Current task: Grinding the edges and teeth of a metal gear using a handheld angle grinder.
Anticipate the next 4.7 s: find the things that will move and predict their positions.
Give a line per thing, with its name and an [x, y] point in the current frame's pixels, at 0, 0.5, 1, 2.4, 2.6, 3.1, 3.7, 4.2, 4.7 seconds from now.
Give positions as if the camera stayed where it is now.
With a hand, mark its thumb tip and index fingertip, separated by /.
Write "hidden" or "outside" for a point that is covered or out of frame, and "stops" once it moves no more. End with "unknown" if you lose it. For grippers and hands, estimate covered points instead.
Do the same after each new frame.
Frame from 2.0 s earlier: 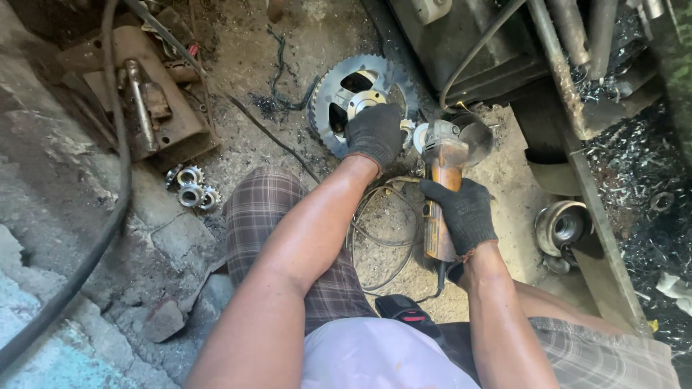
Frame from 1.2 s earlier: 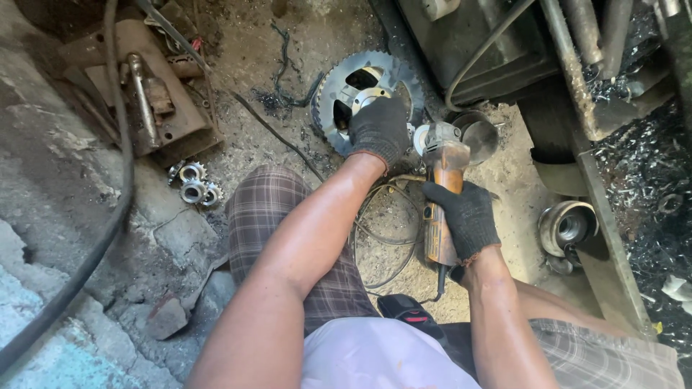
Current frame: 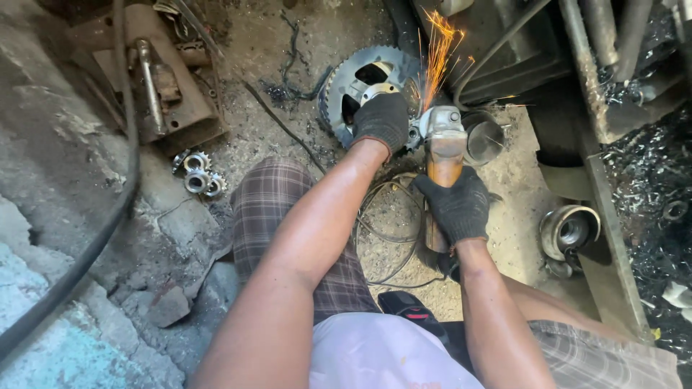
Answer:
orange angle grinder: [444, 164] [452, 186] [443, 191] [497, 216] [494, 217] [492, 219] [489, 221] [482, 211] [428, 168]
small silver sprocket: [413, 133] [417, 130] [419, 133] [452, 49] [378, 37] hidden hidden [200, 182] [200, 182]
left hand: [409, 118]/[413, 100] [412, 119]/[415, 98] [420, 125]/[423, 100] [440, 67]/[439, 23] [387, 63]/[385, 49] [207, 160]/[193, 152] [214, 140]/[209, 147] [378, 61]/[366, 64] [360, 65]/[350, 70]
right hand: [413, 178]/[448, 179] [422, 198]/[456, 200] [411, 206]/[449, 205] [471, 234]/[491, 232] [462, 234]/[470, 228] unknown

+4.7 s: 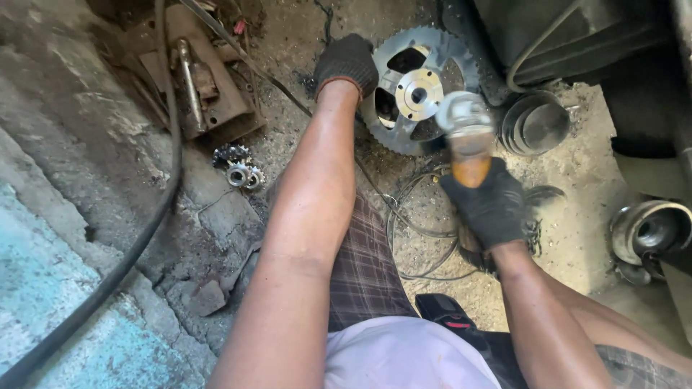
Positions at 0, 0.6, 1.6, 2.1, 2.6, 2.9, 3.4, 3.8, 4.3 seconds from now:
orange angle grinder: [470, 162] [461, 153] [435, 118] [476, 86] [461, 93] [465, 104] [465, 108] [472, 110] [456, 89]
left hand: [392, 51]/[382, 57] [396, 53]/[383, 61] [398, 55]/[382, 63] [400, 58]/[382, 66] [409, 60]/[386, 68] [411, 64]/[388, 71] [411, 67]/[386, 73] [412, 66]/[385, 74] [418, 70]/[387, 76]
right hand: [430, 179]/[465, 172] [421, 173]/[463, 169] [409, 150]/[450, 125] [436, 117]/[474, 96] [432, 129]/[472, 106] [430, 134]/[478, 113] [434, 138]/[473, 121] [437, 139]/[477, 121] [421, 120]/[466, 100]

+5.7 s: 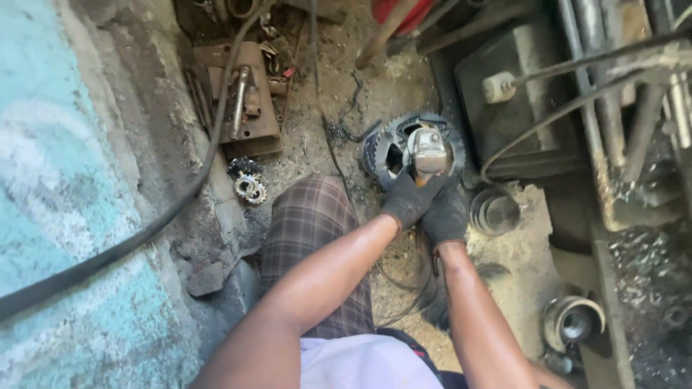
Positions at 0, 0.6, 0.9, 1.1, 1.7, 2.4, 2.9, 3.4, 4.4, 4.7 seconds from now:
orange angle grinder: [429, 164] [426, 153] [429, 161] [429, 166] [429, 195] [417, 204] [414, 187] [425, 206] [430, 186] [433, 190]
left hand: [449, 176]/[423, 173] [448, 162]/[424, 175] [447, 172]/[425, 185] [448, 174]/[425, 186] [457, 193]/[431, 205] [446, 199]/[420, 213] [447, 188]/[420, 198] [454, 216]/[430, 227] [450, 201]/[425, 207] [457, 208]/[427, 213]
right hand: [424, 185]/[433, 184] [422, 178]/[428, 181] [425, 184]/[431, 185] [423, 192]/[430, 190] [431, 226]/[441, 222] [425, 221]/[431, 196] [421, 208]/[428, 188] [442, 219]/[448, 216] [441, 203]/[447, 205] [443, 209]/[445, 215]

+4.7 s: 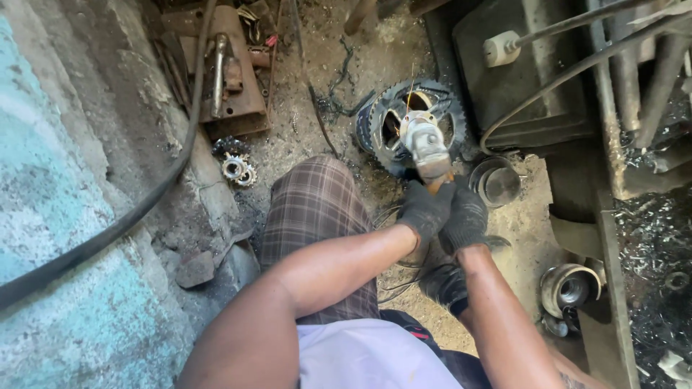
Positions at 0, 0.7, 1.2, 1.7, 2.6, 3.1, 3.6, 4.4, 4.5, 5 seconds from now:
orange angle grinder: [431, 162] [458, 183] [457, 177] [460, 183] [576, 279] [596, 250] [598, 245] [597, 280] [596, 280] [586, 268]
large steel sprocket with hub: [417, 126] [417, 126] [417, 126] [417, 126] [405, 135] [374, 100] [401, 121] [399, 100] [402, 115] [385, 114]
left hand: [457, 181]/[425, 187] [478, 198]/[447, 196] [474, 192]/[447, 188] [480, 201]/[451, 194] [425, 210]/[427, 195] [378, 110]/[388, 102] [410, 176]/[418, 153] [389, 122]/[387, 126] [391, 132]/[383, 137] [370, 106]/[376, 107]
right hand: [443, 182]/[444, 188] [464, 200]/[464, 208] [458, 195]/[466, 199] [452, 203]/[466, 206] [539, 280]/[543, 279] [585, 275]/[579, 234] [571, 260]/[573, 232] [572, 283]/[573, 276] [570, 282]/[571, 278] [560, 274]/[561, 267]

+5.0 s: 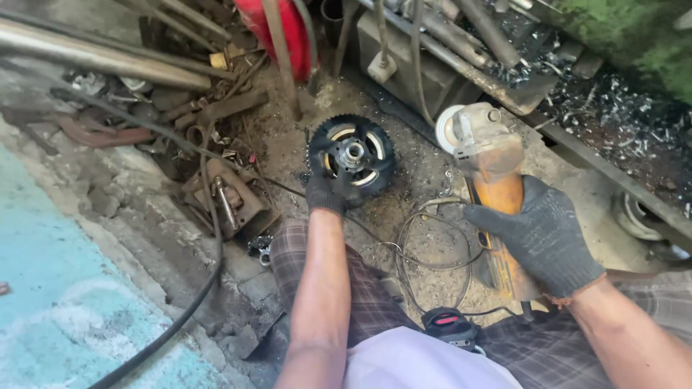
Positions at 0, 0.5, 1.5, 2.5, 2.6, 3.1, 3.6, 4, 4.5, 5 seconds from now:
orange angle grinder: [497, 192] [476, 201] [388, 160] [388, 153] [392, 162] [391, 161] [395, 175] [376, 195] [374, 194] [387, 190]
large steel sprocket with hub: [351, 156] [352, 151] [367, 148] [373, 145] stops
left hand: [326, 161]/[334, 158] [305, 133]/[296, 124] [325, 149]/[311, 145] [328, 150]/[316, 146] [328, 150]/[316, 145] [328, 150]/[316, 144] stops
right hand: [470, 210]/[488, 202] [453, 219]/[479, 208] [376, 188]/[402, 161] [379, 181]/[402, 161] [379, 189]/[402, 169] [377, 186]/[401, 168] [380, 198]/[406, 178] [359, 220]/[384, 207] [359, 209]/[380, 206] [369, 207]/[389, 201]

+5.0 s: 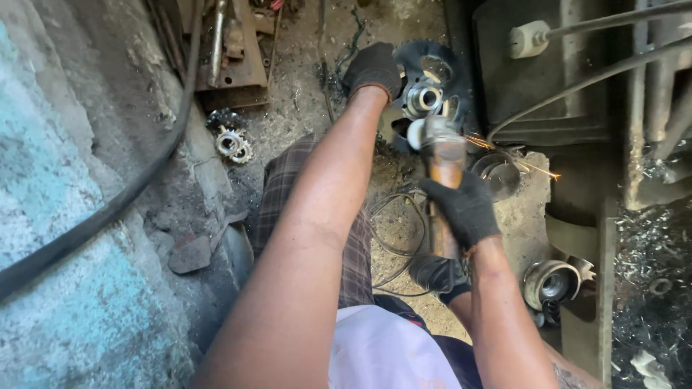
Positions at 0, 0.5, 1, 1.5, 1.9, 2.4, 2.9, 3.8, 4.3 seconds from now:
orange angle grinder: [444, 175] [452, 175] [447, 174] [454, 174] [455, 164] [466, 121] [467, 117] [469, 125] [476, 117]
left hand: [383, 71]/[375, 47] [385, 71]/[379, 47] [385, 73]/[380, 47] [384, 73]/[381, 45] [384, 76]/[384, 46] [388, 74]/[389, 41] [387, 76]/[391, 42] [387, 79]/[392, 42] [386, 85]/[393, 36]
right hand: [415, 179]/[433, 184] [420, 185]/[446, 181] [418, 186]/[444, 182] [426, 182]/[455, 173] [430, 175]/[455, 171] [439, 145]/[471, 141] [446, 148]/[476, 135] [449, 149]/[474, 139] [449, 140]/[473, 136]

